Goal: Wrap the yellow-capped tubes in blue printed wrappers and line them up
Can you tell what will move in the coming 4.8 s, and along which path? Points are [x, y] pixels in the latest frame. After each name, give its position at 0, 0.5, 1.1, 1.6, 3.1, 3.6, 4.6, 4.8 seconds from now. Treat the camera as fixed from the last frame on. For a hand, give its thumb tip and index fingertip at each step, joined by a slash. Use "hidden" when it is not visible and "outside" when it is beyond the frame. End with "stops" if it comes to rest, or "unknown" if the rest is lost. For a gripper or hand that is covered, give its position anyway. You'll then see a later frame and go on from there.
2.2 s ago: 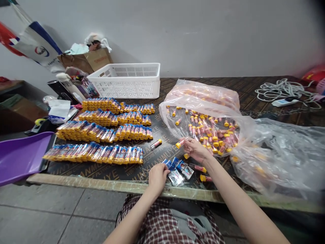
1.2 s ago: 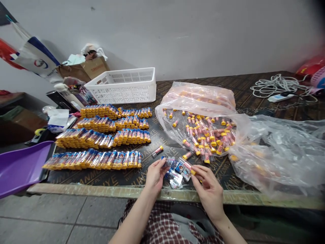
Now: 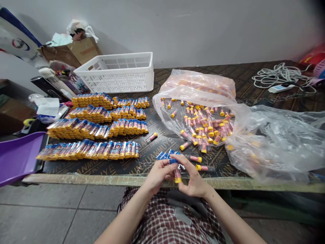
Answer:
yellow-capped pink tube: [177, 173] [175, 171] [157, 159] [145, 150] stops
yellow-capped pink tube: [152, 138] [152, 138] [153, 141] [182, 142] [186, 157] [175, 160] [182, 173] [181, 172]
blue printed wrapper: [175, 167] [173, 167] [142, 149] [146, 148] stops
blue printed wrapper: hidden hidden hidden [161, 156] [169, 153] [169, 155] [180, 167] [179, 167]
left hand: [179, 164]/[179, 167] [179, 165]/[178, 167] [153, 151]/[149, 150] [160, 155]/[157, 156] [165, 149]/[164, 151] [167, 150]/[165, 152] [184, 169]/[183, 170] [184, 167]/[182, 169]
right hand: [181, 180]/[173, 156] [180, 180]/[175, 155] [160, 144]/[155, 138] [184, 145]/[182, 140] [192, 167]/[189, 159] [185, 170]/[179, 162] [185, 182]/[181, 156] [183, 182]/[182, 155]

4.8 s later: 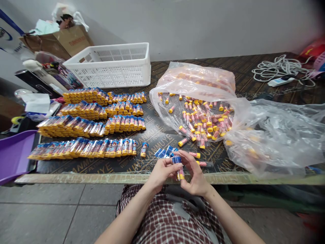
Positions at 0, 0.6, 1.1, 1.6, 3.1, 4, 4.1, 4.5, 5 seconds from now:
yellow-capped pink tube: [180, 169] [159, 155] [146, 147] stops
yellow-capped pink tube: [195, 155] [195, 155] [195, 152] [198, 154] [176, 165] [181, 169] [180, 169] [152, 144] hidden
blue printed wrapper: [178, 165] [158, 153] [146, 146] stops
blue printed wrapper: hidden hidden [164, 154] [165, 155] [173, 158] [179, 164] [179, 164] [155, 143] hidden
left hand: [183, 164]/[181, 166] [149, 144]/[145, 139] [166, 159]/[165, 162] [165, 159]/[165, 161] [177, 158]/[175, 154] [183, 161]/[182, 164] [183, 161]/[182, 165] [164, 145]/[158, 145] [155, 146]/[153, 141]
right hand: [182, 179]/[181, 152] [191, 155]/[189, 145] [194, 153]/[192, 150] [194, 155]/[193, 152] [183, 171]/[182, 151] [185, 179]/[183, 152] [185, 179]/[183, 152] [175, 168]/[177, 146] [171, 157]/[169, 149]

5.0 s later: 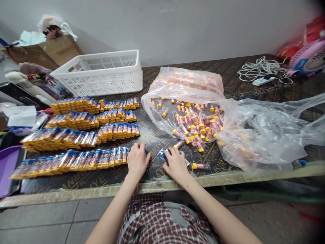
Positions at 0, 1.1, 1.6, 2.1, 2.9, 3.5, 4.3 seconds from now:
yellow-capped pink tube: [198, 166] [202, 155] [196, 159] [188, 154] [172, 160] [179, 174] [178, 173]
blue printed wrapper: hidden [168, 152] [169, 154] [168, 152] [166, 154] [177, 167] [177, 170]
left hand: [149, 152]/[147, 147] [169, 153]/[166, 150] [170, 160]/[170, 161] [170, 154]/[165, 149] [165, 147]/[165, 148] [181, 162]/[182, 165] [182, 164]/[181, 166]
right hand: [167, 162]/[164, 154] [202, 160]/[197, 147] [194, 161]/[193, 158] [195, 162]/[192, 157] [185, 169]/[177, 162] [184, 180]/[178, 156] [184, 182]/[180, 155]

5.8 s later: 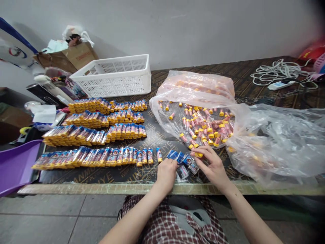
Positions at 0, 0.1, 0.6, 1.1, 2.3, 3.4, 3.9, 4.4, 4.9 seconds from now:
yellow-capped pink tube: [197, 155] [198, 158] [194, 160] [188, 162] [184, 176] [159, 153] stops
yellow-capped pink tube: hidden hidden hidden hidden [193, 149] [194, 148] [202, 148] [202, 162] [197, 159]
blue printed wrapper: [174, 159] [173, 160] [174, 158] [171, 155] [182, 171] [158, 152] stops
left hand: [176, 165]/[176, 168] [175, 165]/[176, 168] [175, 158]/[169, 154] [166, 149]/[165, 153] [188, 171]/[185, 174] [176, 163]/[171, 161] [175, 166]/[176, 166] [175, 165]/[176, 168] [175, 162]/[172, 158]
right hand: [197, 157]/[191, 151] [198, 160]/[194, 156] [200, 169]/[198, 161] [196, 173]/[193, 164] [188, 186]/[186, 159] [195, 151]/[193, 145] [200, 153]/[197, 143] [198, 163]/[197, 162] [201, 166]/[198, 159]

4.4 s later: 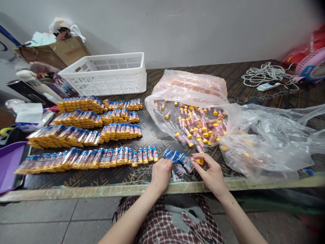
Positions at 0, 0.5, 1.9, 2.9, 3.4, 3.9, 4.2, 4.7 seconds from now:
yellow-capped pink tube: [198, 161] [193, 158] [179, 163] [180, 176] [171, 169] [154, 154] stops
yellow-capped pink tube: hidden hidden hidden [199, 149] [199, 149] [199, 149] [200, 149] [206, 154]
blue printed wrapper: [169, 157] [169, 156] [164, 154] [178, 171] [171, 165] [153, 150] stops
left hand: [171, 164]/[172, 167] [171, 161]/[168, 158] [160, 148]/[159, 152] [184, 170]/[182, 173] [175, 162]/[170, 162] [159, 148]/[150, 143] [172, 164]/[169, 163] [171, 165]/[172, 167]
right hand: [194, 161]/[193, 160] [197, 165]/[194, 158] [188, 175]/[183, 165] [186, 185]/[180, 160] [182, 183]/[183, 156] [185, 168]/[184, 153] [196, 150]/[197, 142] [205, 154]/[203, 149]

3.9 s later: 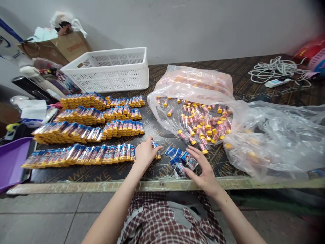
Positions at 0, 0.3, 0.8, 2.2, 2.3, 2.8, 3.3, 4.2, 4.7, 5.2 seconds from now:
yellow-capped pink tube: [203, 147] [203, 147] [210, 152] [180, 162] [182, 166] [185, 176] [184, 174] [145, 151] stops
yellow-capped pink tube: hidden hidden hidden hidden hidden hidden hidden [200, 143] [203, 153] [201, 155]
blue printed wrapper: hidden [171, 154] [173, 154] [170, 153] [172, 154] [183, 169] [182, 169] [145, 149] stops
left hand: [161, 146]/[153, 140] [175, 161]/[171, 161] [173, 163]/[174, 164] [171, 150]/[169, 150] [176, 154]/[172, 150] [189, 169]/[187, 170] [187, 167]/[184, 170] [177, 164]/[173, 161] [173, 163]/[174, 165] [176, 156]/[170, 152]
right hand: [187, 166]/[187, 151] [199, 148]/[200, 140] [208, 152]/[206, 147] [191, 174]/[184, 164] [190, 173]/[184, 162] [190, 185]/[185, 159] [185, 183]/[184, 157] [201, 145]/[199, 139] [205, 157]/[204, 151] [206, 161]/[204, 153]

